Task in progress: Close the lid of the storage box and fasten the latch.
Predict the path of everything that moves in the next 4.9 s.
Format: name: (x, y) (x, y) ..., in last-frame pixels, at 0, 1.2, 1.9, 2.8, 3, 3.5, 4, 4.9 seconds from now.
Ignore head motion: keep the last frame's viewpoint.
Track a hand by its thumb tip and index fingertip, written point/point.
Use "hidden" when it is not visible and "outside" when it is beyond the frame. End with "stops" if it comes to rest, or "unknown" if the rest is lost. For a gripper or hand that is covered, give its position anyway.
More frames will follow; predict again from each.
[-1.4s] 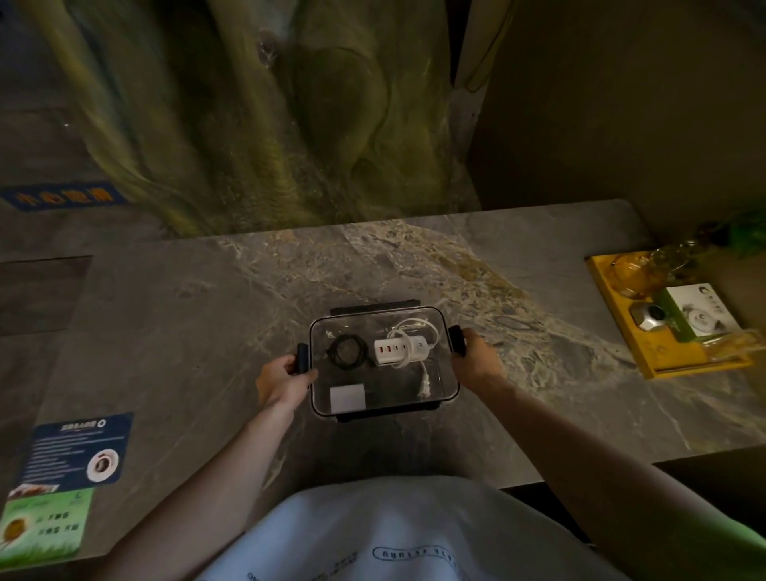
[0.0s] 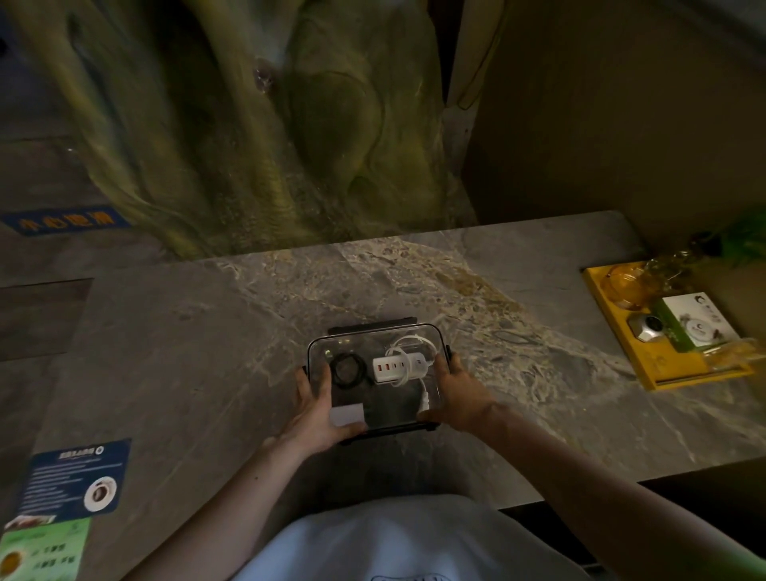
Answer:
left hand: (365, 423)/(323, 359) (362, 425)/(326, 358) (356, 437)/(325, 358) (352, 448)/(323, 360) (352, 450)/(324, 361) (351, 448)/(325, 362) (372, 413)/(332, 352) (369, 420)/(362, 330)
right hand: (419, 418)/(433, 343) (419, 415)/(431, 344) (435, 434)/(424, 357) (428, 432)/(429, 349) (428, 430)/(432, 347) (429, 428)/(435, 344) (410, 400)/(422, 339) (416, 408)/(402, 321)

